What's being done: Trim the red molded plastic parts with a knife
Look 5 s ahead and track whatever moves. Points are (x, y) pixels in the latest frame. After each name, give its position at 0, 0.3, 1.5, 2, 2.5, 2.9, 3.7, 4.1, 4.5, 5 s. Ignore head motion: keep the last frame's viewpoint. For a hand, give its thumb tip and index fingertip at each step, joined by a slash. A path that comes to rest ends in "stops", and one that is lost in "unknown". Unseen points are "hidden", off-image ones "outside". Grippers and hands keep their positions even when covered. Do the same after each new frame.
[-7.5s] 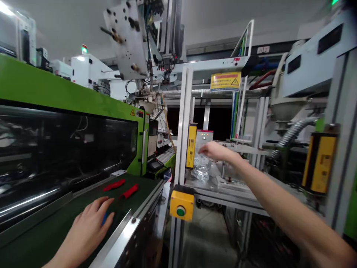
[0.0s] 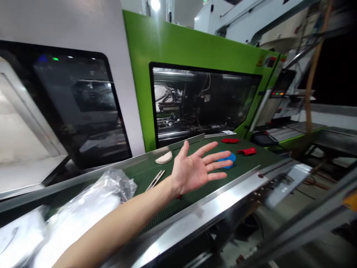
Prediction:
blue plastic cup: (228, 160) (228, 160) (256, 209) outside hidden hidden outside outside outside outside
left hand: (189, 140)/(219, 143) (203, 148)/(227, 159) unknown

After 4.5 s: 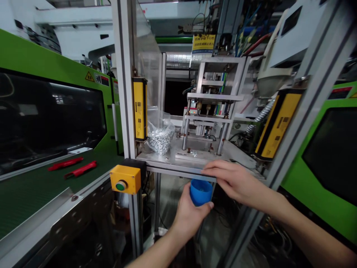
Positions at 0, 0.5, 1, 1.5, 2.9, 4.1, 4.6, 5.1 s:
blue plastic cup: (201, 192) (195, 192) (193, 191) (195, 191) (192, 193) (191, 193) (187, 194) (186, 196)
small silver metal nuts: hidden hidden hidden hidden (195, 191) (192, 191) (189, 191) (187, 193)
left hand: (211, 202)/(198, 184) (204, 203)/(192, 186) (204, 204)/(191, 185) (205, 202)/(193, 185) (201, 204)/(189, 185) (201, 206)/(188, 187) (196, 206)/(185, 186) (196, 209)/(183, 186)
right hand: (217, 176)/(202, 174) (196, 152)/(189, 151) (191, 152)/(189, 150) (199, 157)/(193, 158) (196, 172)/(194, 175) (194, 159)/(190, 160) (193, 156)/(192, 157) (191, 175)/(188, 176)

